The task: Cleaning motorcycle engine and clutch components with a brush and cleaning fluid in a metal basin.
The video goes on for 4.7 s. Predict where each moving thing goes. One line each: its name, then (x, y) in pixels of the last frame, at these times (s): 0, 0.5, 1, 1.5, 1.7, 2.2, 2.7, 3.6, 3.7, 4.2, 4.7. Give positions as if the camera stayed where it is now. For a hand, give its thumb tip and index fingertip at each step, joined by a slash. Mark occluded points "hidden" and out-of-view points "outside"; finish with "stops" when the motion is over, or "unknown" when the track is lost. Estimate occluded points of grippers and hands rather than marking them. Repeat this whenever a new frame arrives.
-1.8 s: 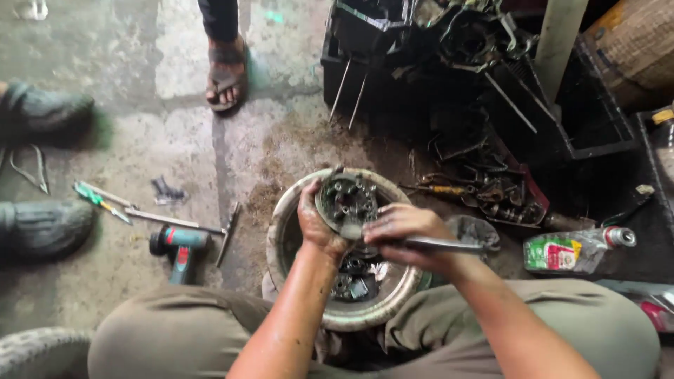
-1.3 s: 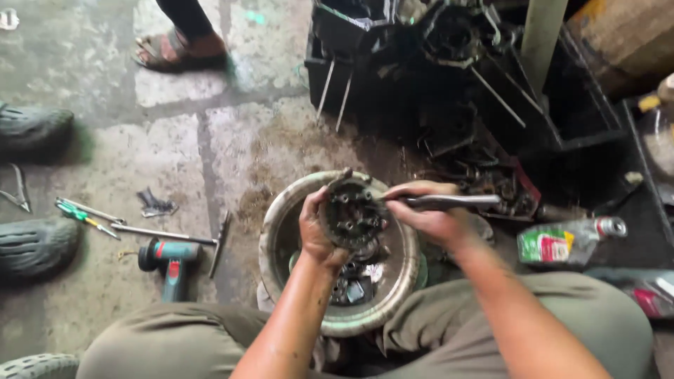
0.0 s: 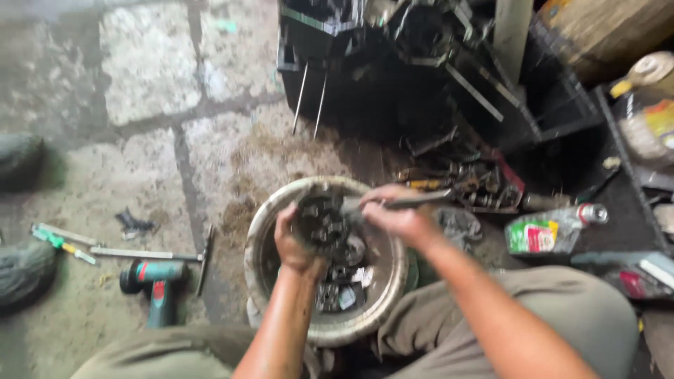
long-handled cleaning brush: (400, 203) (363, 256) (361, 234) (409, 198) (425, 177) (405, 194) (394, 201) (380, 225) (368, 231) (385, 211) (375, 194)
round metal clutch plate with posts and holes: (321, 219) (311, 212) (324, 218) (356, 229) (351, 225) (349, 222) (330, 233) (318, 208) (312, 210) (323, 214) (294, 191)
left hand: (289, 211)/(311, 195) (283, 203)/(301, 184) (304, 195)/(327, 198) (330, 194)/(355, 190) (324, 196)/(360, 196) (326, 192)/(357, 194) (307, 200)/(334, 198) (289, 193)/(305, 181) (285, 189)/(301, 181) (289, 190)/(307, 193) (293, 194)/(290, 183)
right hand: (364, 215)/(360, 208) (337, 250)/(326, 245) (332, 236)/(326, 226) (362, 222)/(355, 209) (379, 194)/(370, 182) (371, 211)/(363, 199) (360, 219)/(352, 207) (348, 232)/(340, 222) (349, 241)/(342, 229) (348, 226)/(350, 210) (351, 202)/(351, 196)

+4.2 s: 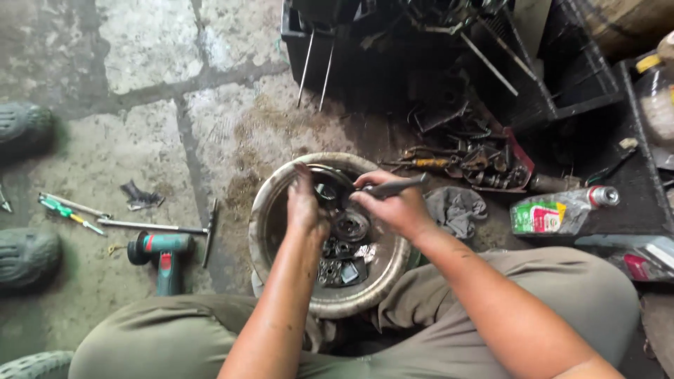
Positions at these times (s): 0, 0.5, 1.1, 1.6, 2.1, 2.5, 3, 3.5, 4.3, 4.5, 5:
long-handled cleaning brush: (390, 187) (379, 172) (345, 200) (397, 164) (364, 199) (361, 206) (373, 214) (377, 196) (377, 211) (366, 248) (387, 201)
round metal clutch plate with posts and holes: (326, 189) (298, 165) (309, 193) (314, 188) (321, 200) (321, 186) (337, 185) (333, 190) (338, 197) (332, 188) (318, 189)
left hand: (293, 164)/(311, 169) (297, 168)/(294, 158) (273, 181)/(294, 177) (280, 179)/(295, 171) (292, 185)/(311, 176) (292, 179)/(316, 170) (313, 172)/(326, 174) (313, 177)/(337, 194) (297, 173)/(324, 176) (294, 172)/(321, 174) (267, 179)/(297, 167)
right hand: (352, 201)/(354, 186) (355, 179)/(355, 173) (322, 211)/(328, 204) (358, 174)/(358, 168) (329, 201)/(326, 185) (321, 210)/(318, 195) (340, 201)/(336, 192) (355, 187)/(344, 174) (345, 201)/(339, 191) (327, 236)/(322, 223) (357, 192)/(354, 182)

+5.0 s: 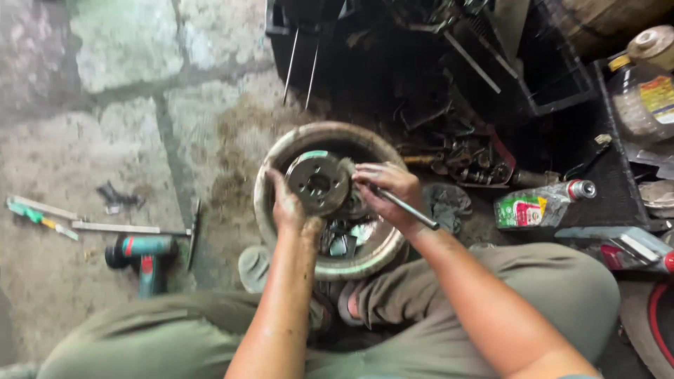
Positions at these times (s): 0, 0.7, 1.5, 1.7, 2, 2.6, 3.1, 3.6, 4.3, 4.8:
long-handled cleaning brush: (390, 196) (402, 170) (358, 227) (366, 199) (382, 186) (379, 195) (403, 156) (398, 160) (415, 159) (423, 154)
round metal clutch plate with posts and holes: (317, 183) (316, 162) (313, 174) (319, 168) (333, 178) (346, 186) (303, 162) (318, 162) stops
dark metal disc with hollow shaft: (333, 212) (333, 212) (333, 212) (333, 212) (333, 212) (333, 212) (333, 212) (333, 212) (376, 168) (361, 176)
left hand: (265, 173)/(295, 161) (275, 163)/(308, 149) (293, 170)/(300, 164) (293, 171)/(300, 165) (300, 170)/(317, 161) (321, 180)/(330, 180) (295, 161)/(292, 160) (334, 193)/(338, 182) (355, 178)/(341, 170) (294, 160)/(329, 147)
right hand: (360, 186)/(356, 176) (362, 163)/(361, 153) (340, 207)/(330, 199) (354, 183)/(348, 172) (363, 175)/(360, 164) (360, 178)/(356, 168) (381, 153)/(381, 145) (378, 162)/(380, 153) (381, 158)/(376, 150) (369, 155)/(362, 146)

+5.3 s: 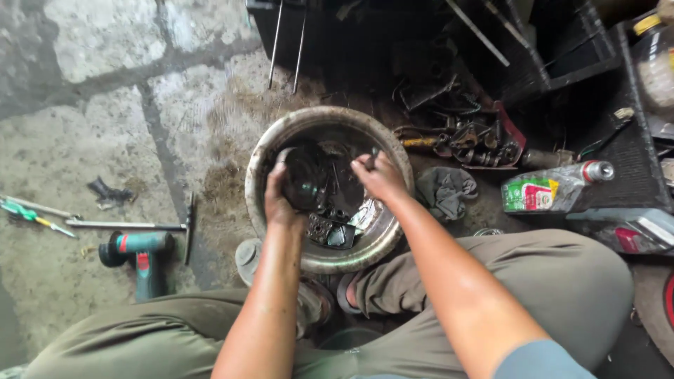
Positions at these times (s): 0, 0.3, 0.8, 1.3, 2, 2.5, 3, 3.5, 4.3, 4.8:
long-handled cleaning brush: (372, 161) (350, 193) (346, 196) (369, 176) (364, 189) (356, 195) (341, 218) (349, 207) (385, 164) (369, 156)
dark metal disc with hollow shaft: (305, 179) (274, 177) (318, 174) (327, 174) (314, 168) (315, 166) (324, 169) (329, 173) (329, 176) (335, 179)
left hand: (283, 163)/(292, 150) (247, 166)/(267, 153) (288, 164)/(312, 155) (299, 159)/(325, 148) (279, 154)/(304, 143) (282, 158)/(307, 146) (295, 154)/(325, 158) (305, 156)/(329, 157) (301, 153)/(327, 148) (300, 155)/(328, 150)
right hand: (354, 162)/(356, 162) (342, 198)/(344, 192) (315, 203)/(309, 190) (341, 173)/(337, 164) (339, 192)/(334, 181) (328, 194)/(322, 183) (320, 209)/(307, 203) (325, 198)/(315, 186) (357, 171)/(358, 163) (331, 154)/(329, 142)

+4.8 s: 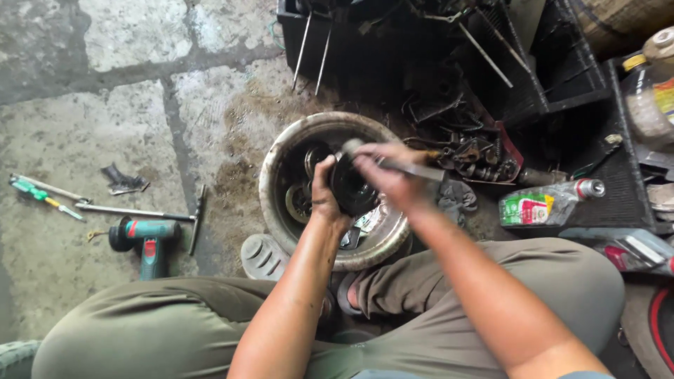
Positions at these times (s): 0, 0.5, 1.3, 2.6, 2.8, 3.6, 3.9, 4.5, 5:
long-handled cleaning brush: (392, 163) (389, 184) (359, 189) (427, 156) (424, 169) (376, 168) (360, 182) (401, 160) (414, 155)
dark metal disc with hollow shaft: (354, 184) (349, 180) (337, 174) (353, 177) (357, 168) (322, 175) (317, 178) (356, 190) (350, 197)
left hand: (324, 160)/(349, 158) (324, 158)/(349, 154) (309, 161)/(333, 152) (336, 154)/(343, 150) (356, 161)/(340, 150) (300, 163)/(309, 160) (280, 159)/(299, 158) (330, 160)/(342, 171) (323, 157)/(338, 168)
right hand: (358, 159)/(356, 148) (356, 197)/(353, 188) (346, 190)/(346, 180) (378, 152)/(376, 145) (373, 160)/(371, 155) (365, 172)/(363, 176) (351, 196)/(359, 195) (365, 181)/(360, 169) (373, 169)/(369, 158)

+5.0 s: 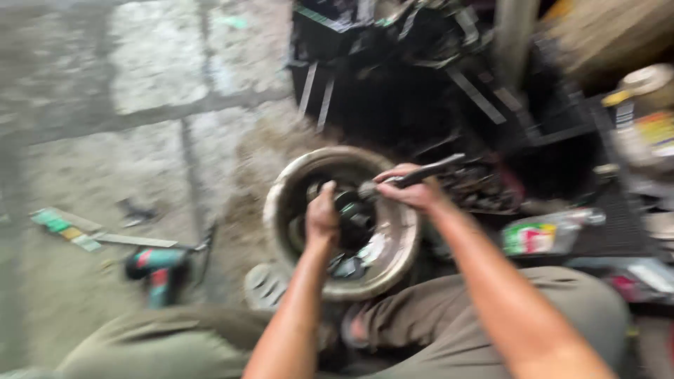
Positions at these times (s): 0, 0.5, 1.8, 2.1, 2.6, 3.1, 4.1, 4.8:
long-handled cleaning brush: (413, 175) (400, 195) (367, 212) (401, 179) (415, 178) (414, 163) (410, 184) (445, 159)
dark metal disc with hollow shaft: (353, 217) (331, 197) (321, 188) (323, 178) (351, 197) (350, 193) (335, 189) (324, 195)
left hand: (327, 179)/(341, 189) (298, 176)/(314, 186) (287, 192)/(303, 192) (300, 184)/(312, 179) (312, 174)/(339, 183) (325, 172)/(323, 201) (291, 172)/(317, 174) (300, 178)/(343, 161)
right hand: (374, 189)/(370, 179) (363, 198)/(362, 189) (336, 213)/(335, 204) (361, 182)/(361, 173) (376, 174)/(374, 161) (369, 175)/(370, 168) (367, 178)/(365, 172) (385, 166)/(381, 146)

